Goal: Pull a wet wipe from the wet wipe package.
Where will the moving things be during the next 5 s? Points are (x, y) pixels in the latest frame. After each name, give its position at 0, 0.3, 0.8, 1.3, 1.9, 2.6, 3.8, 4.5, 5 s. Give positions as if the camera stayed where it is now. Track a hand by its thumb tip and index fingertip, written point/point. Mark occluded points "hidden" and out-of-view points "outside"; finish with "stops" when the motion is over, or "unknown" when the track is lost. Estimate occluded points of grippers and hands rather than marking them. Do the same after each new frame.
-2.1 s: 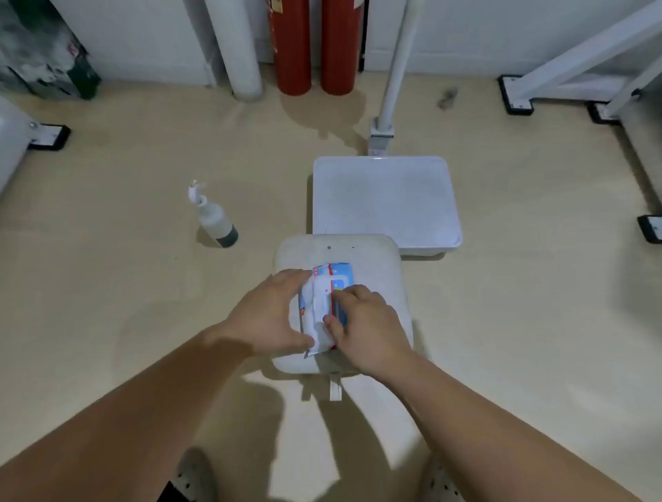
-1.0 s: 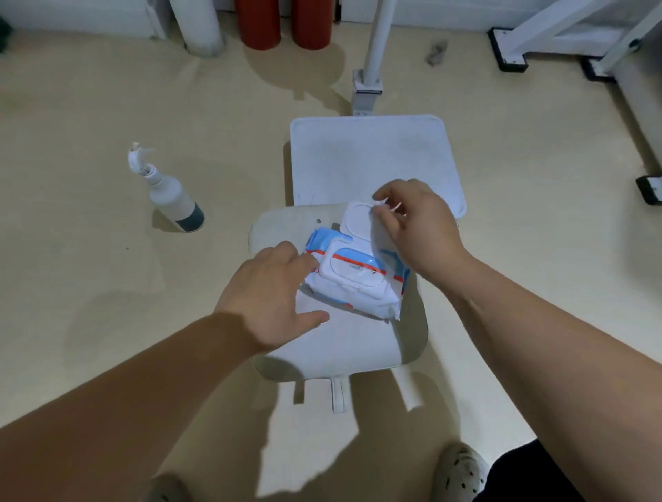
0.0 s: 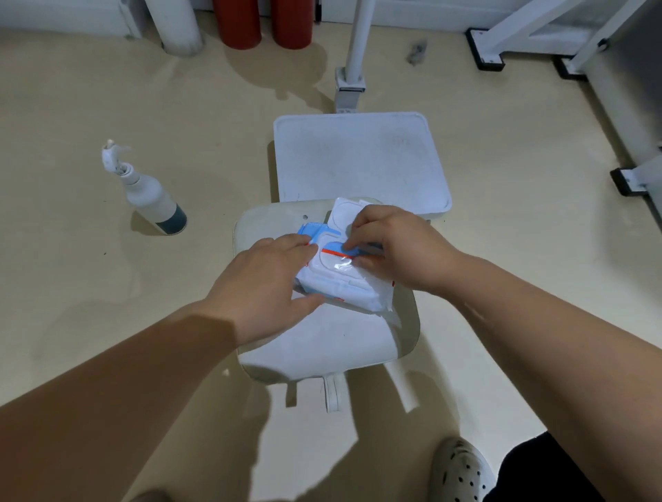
blue and white wet wipe package: (342, 268) (363, 271) (368, 271) (346, 275) (328, 269) (314, 273) (347, 276) (351, 274) (343, 274)
white wet wipe: hidden hidden hidden hidden hidden hidden (355, 222) (439, 278) (448, 295)
left hand: (326, 294)/(317, 248) (362, 259)/(357, 256) (364, 251)/(355, 255) (323, 254)/(324, 265) (290, 235)/(286, 246) (279, 254)/(279, 267) (331, 285)/(310, 259) (352, 304)/(342, 275) (305, 242)/(319, 212)
right hand: (353, 259)/(344, 250) (386, 265)/(371, 244) (386, 271)/(371, 244) (381, 270)/(355, 252) (345, 271)/(358, 250) (325, 262)/(319, 264) (387, 164)/(388, 177) (413, 216)/(409, 227) (396, 261)/(411, 268)

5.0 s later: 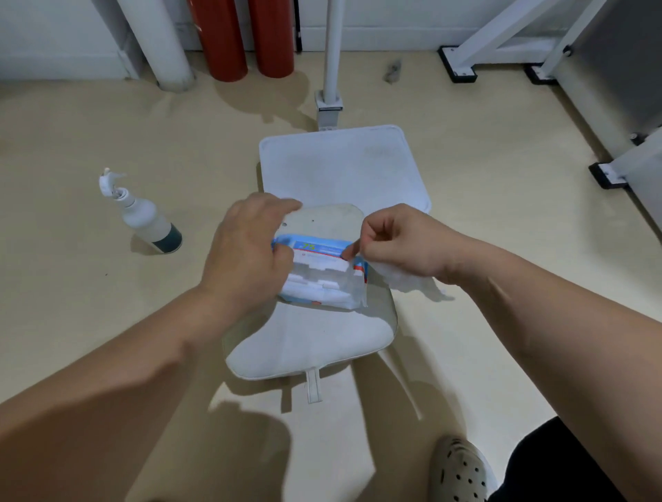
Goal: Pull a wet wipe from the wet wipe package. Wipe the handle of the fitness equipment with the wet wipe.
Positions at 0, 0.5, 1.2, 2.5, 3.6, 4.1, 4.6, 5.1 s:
blue and white wet wipe package: (319, 272) (324, 275) (341, 262) stops
white wet wipe: (407, 279) (387, 289) outside hidden hidden hidden hidden hidden
left hand: (277, 242)/(290, 216) (304, 291)/(314, 290) outside unknown
right hand: (357, 252)/(372, 258) (349, 249)/(356, 258) outside unknown

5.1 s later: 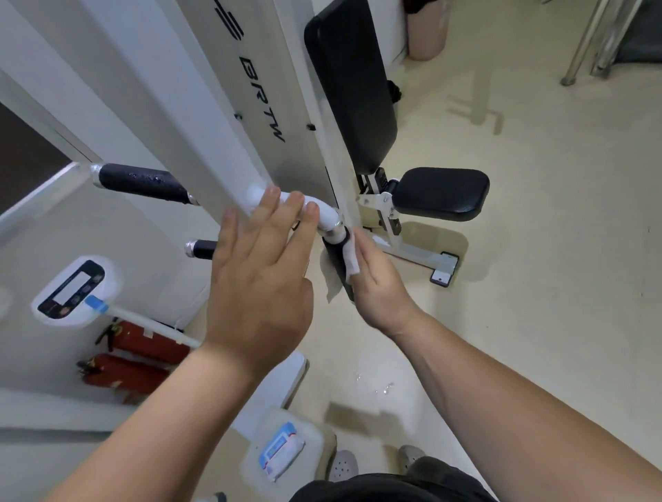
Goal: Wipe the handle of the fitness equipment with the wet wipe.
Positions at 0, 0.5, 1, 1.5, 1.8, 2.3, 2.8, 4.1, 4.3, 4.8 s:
white wet wipe: (346, 261) (353, 272) (335, 281) (359, 270) (365, 231) (352, 226) (342, 205) (347, 257) (364, 284) (371, 266)
left hand: (282, 270)/(299, 205) (277, 272)/(297, 210) (286, 264)/(298, 206) (285, 235)/(316, 179) (289, 208)/(326, 164) (290, 199)/(329, 152) (297, 204)/(330, 155) (296, 278)/(310, 192) (291, 285)/(309, 195) (294, 287)/(311, 208)
right hand: (345, 240)/(327, 241) (345, 247)/(328, 262) (328, 299)/(361, 246) (312, 283)/(358, 254) (309, 250)/(361, 225) (306, 243)/(369, 222) (305, 225)/(368, 197) (364, 251)/(334, 225) (367, 264)/(334, 263) (386, 212)/(322, 253)

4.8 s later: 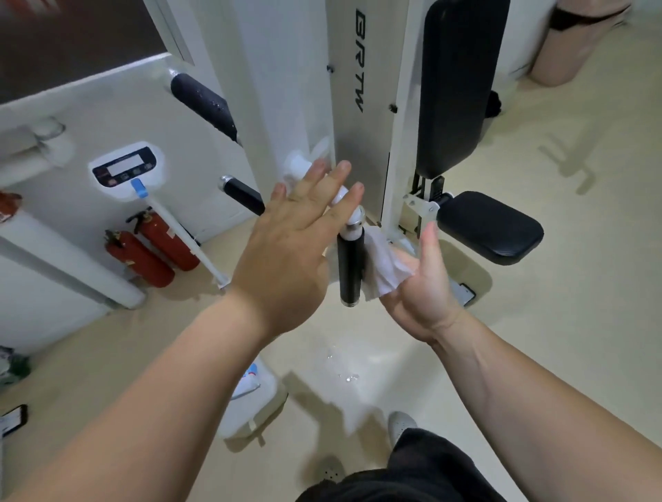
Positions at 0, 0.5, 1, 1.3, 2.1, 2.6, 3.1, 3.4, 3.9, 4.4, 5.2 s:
white wet wipe: (382, 263) (352, 270) (364, 264) (342, 251) (348, 261) (352, 266) (344, 283) (339, 261) (354, 279) (338, 279) (363, 259)
left hand: (303, 249)/(351, 186) (327, 247)/(346, 192) (356, 223)/(362, 190) (333, 238)/(346, 200) (363, 233)/(367, 185) (350, 239)/(358, 189) (346, 231)/(333, 198) (350, 231)/(331, 197) (333, 241)/(350, 186) (270, 304)/(293, 282) (378, 300)/(376, 248)
right hand: (418, 220)/(344, 231) (348, 270)/(334, 253) (368, 240)/(337, 233) (339, 253)/(315, 250) unknown

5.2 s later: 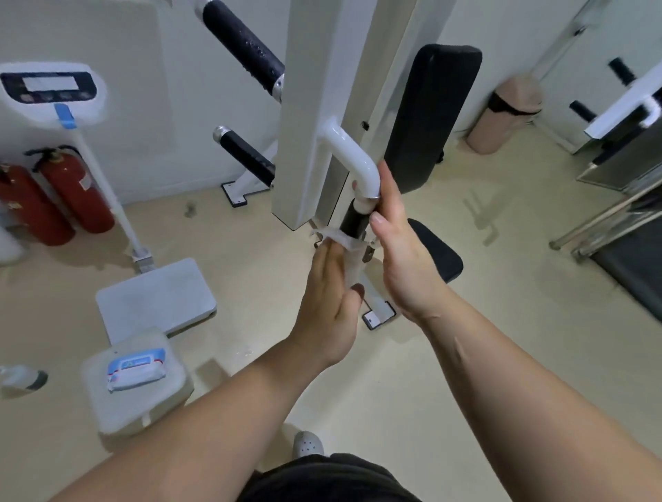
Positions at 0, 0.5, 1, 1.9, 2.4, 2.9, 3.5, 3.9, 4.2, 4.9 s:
white wet wipe: (344, 246) (358, 249) (353, 240) (345, 225) (354, 209) (353, 209) (339, 226) (352, 220) (368, 243) (333, 250)
left hand: (352, 287)/(358, 239) (369, 245)/(346, 195) (355, 261)/(332, 229) (364, 248)/(354, 211) (385, 251)/(353, 203) (382, 237)/(345, 200) (368, 276)/(334, 222) (374, 276)/(344, 207) (373, 264)/(355, 206) (321, 279)/(323, 240)
right hand: (368, 211)/(376, 169) (367, 211)/(363, 173) (373, 187)/(354, 188) (375, 183)/(360, 175) (381, 178)/(365, 162) (382, 175)/(366, 163) (384, 179)/(367, 162) (395, 180)/(372, 164) (368, 267)/(369, 260) (348, 230)/(334, 201)

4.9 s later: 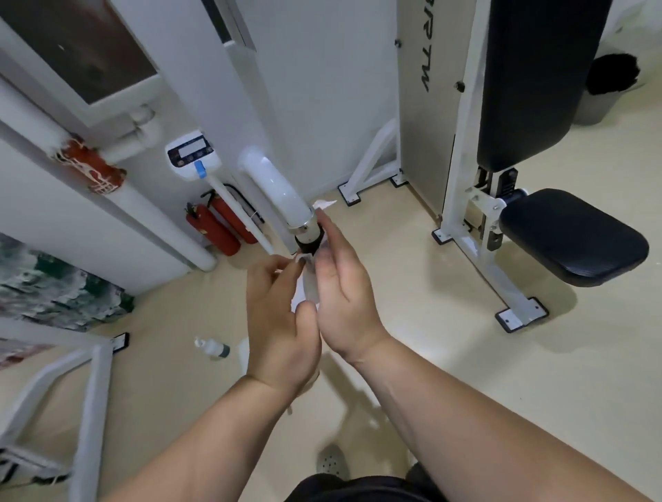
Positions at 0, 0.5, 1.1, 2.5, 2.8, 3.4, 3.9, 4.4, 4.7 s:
white wet wipe: (311, 271) (317, 283) (336, 284) (274, 275) (206, 287) (170, 230) (120, 121) (195, 111) (221, 113)
left hand: (298, 302)/(304, 261) (271, 271)/(309, 249) (318, 280)/(353, 272) (283, 275)/(295, 278) (208, 274)/(209, 280) (165, 198)/(156, 204) (104, 63)/(97, 53) (192, 89)/(213, 83) (210, 127)/(234, 90)
right hand: (321, 250)/(311, 218) (300, 316)/(331, 267) (325, 296)/(349, 263) (225, 318)/(280, 275) (207, 297)/(238, 254) (190, 208)/(175, 228) (141, 119)/(125, 153) (186, 104)/(181, 147) (185, 106)/(226, 101)

